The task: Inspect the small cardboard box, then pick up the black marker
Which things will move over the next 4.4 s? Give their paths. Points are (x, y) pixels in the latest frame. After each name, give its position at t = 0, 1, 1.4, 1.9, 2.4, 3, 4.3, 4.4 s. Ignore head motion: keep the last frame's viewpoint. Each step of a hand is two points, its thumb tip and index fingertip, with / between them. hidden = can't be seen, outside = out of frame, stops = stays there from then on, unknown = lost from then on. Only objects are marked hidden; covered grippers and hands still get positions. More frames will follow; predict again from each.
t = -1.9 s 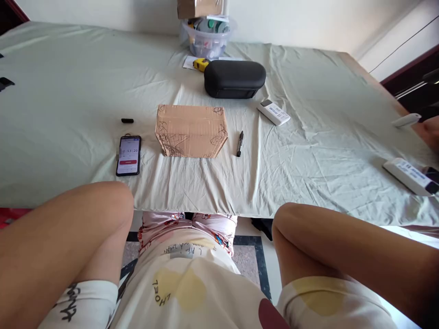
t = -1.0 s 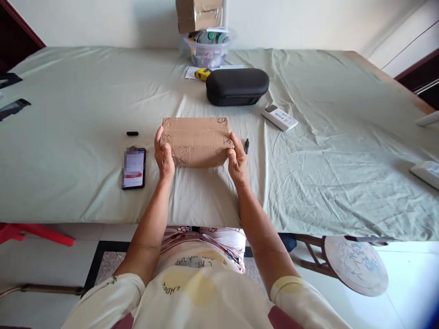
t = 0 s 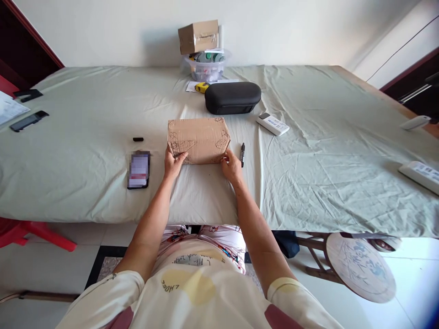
small scribbled cardboard box: (198, 141) (203, 138) (201, 138) (204, 139) (205, 139) (204, 148) stops
left hand: (186, 152)/(175, 139) (204, 160)/(172, 142) (201, 160)/(168, 140) (198, 160)/(171, 138) (195, 158)/(173, 139) (187, 153)/(173, 143) (190, 156)/(194, 151) (189, 156)/(193, 151)
right hand: (222, 161)/(219, 149) (209, 157)/(229, 139) (213, 155)/(230, 138) (228, 151)/(229, 144) unknown

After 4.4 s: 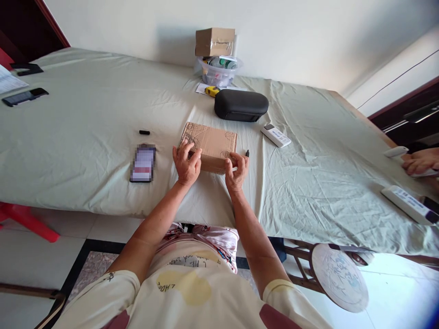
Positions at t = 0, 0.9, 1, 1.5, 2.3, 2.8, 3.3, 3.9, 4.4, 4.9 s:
left hand: (197, 156)/(201, 151) (219, 170)/(212, 158) (218, 170)/(212, 158) (211, 169)/(212, 163) (198, 153)/(193, 145) (201, 166)/(193, 158) (205, 165)/(194, 156) (200, 162)/(192, 154) (199, 164)/(192, 154) (202, 164)/(193, 159)
right hand: (227, 159)/(228, 154) (220, 164)/(218, 162) (219, 164)/(218, 162) (235, 154)/(237, 150) (227, 158)/(227, 156) (215, 165)/(224, 165) (211, 163)/(225, 163) (223, 164)/(222, 164) (226, 157)/(225, 157) (233, 155)/(232, 151)

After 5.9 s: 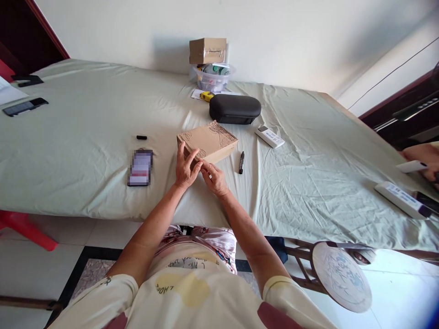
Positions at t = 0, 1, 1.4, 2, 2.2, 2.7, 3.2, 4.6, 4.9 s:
small scribbled cardboard box: (208, 143) (206, 148) (202, 146) (196, 147) (198, 146) (206, 143) (205, 144) (213, 140) (211, 139)
left hand: (200, 163)/(196, 149) (185, 156)/(189, 149) (178, 152)/(181, 145) (183, 152)/(178, 141) (194, 157)/(189, 145) (203, 163)/(201, 152) (201, 162)/(200, 152) (197, 159)/(193, 154) (196, 158)/(191, 158)
right hand: (203, 170)/(197, 159) (227, 157)/(229, 154) (220, 165)/(222, 166) (206, 176)/(209, 179) (200, 177)/(202, 180) (205, 169)/(203, 159) (222, 159)/(228, 146) (236, 157)/(239, 145) (222, 159)/(228, 147)

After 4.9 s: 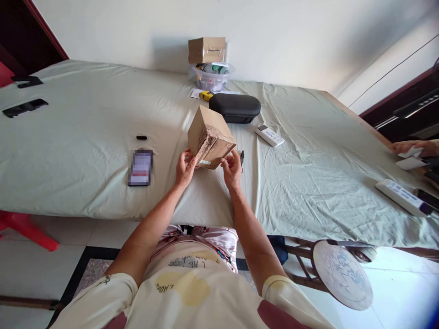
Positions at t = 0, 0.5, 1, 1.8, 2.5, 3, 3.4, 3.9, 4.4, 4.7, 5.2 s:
small scribbled cardboard box: (211, 138) (206, 137) (203, 140) (205, 144) (207, 144) (208, 138) (215, 145) (210, 148) (208, 144) (207, 142) (211, 142)
left hand: (195, 157)/(191, 157) (191, 155)/(189, 154) (192, 154)/(189, 159) (194, 156)/(191, 160) (195, 158)/(189, 148) (200, 157)/(193, 143) (205, 162)/(198, 147) (187, 151)/(186, 134) (185, 161)/(183, 146) (190, 159)/(181, 151) (205, 163)/(179, 143)
right hand: (222, 158)/(228, 146) (212, 162)/(214, 158) (210, 163)/(214, 164) (212, 165)/(218, 169) (219, 161)/(218, 148) (206, 168)/(200, 154) (224, 155)/(224, 143) (238, 152)/(234, 151) (226, 163)/(224, 163) (221, 163)/(225, 156) (209, 161)/(236, 148)

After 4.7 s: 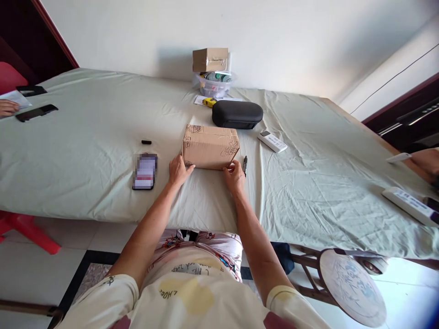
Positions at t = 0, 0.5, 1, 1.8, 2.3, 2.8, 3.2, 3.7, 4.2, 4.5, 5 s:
left hand: (194, 164)/(184, 156) (208, 168)/(183, 148) (202, 163)/(182, 146) (187, 158)/(178, 145) (206, 172)/(204, 157) (200, 166)/(198, 155) (191, 161)/(190, 150) (197, 163)/(196, 154) (194, 160)/(191, 156) (193, 160)/(191, 157) (197, 163)/(194, 161)
right hand: (224, 168)/(228, 162) (212, 166)/(239, 153) (232, 162)/(243, 152) (225, 164)/(224, 163) (214, 170)/(208, 162) (234, 161)/(230, 160) (231, 161)/(228, 159) (236, 161)/(241, 151) (213, 168)/(217, 161) (211, 170)/(217, 164) (216, 170)/(221, 169)

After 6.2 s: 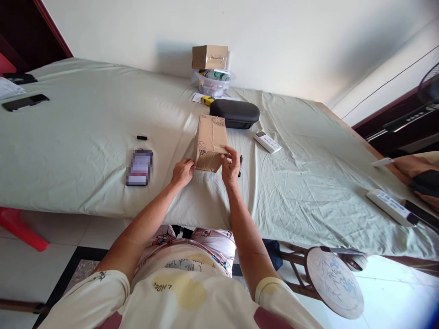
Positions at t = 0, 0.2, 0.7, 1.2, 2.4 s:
right hand: (222, 154)/(223, 148) (221, 155)/(223, 148) (231, 157)/(235, 150) (236, 160)/(234, 155) (238, 166)/(236, 162)

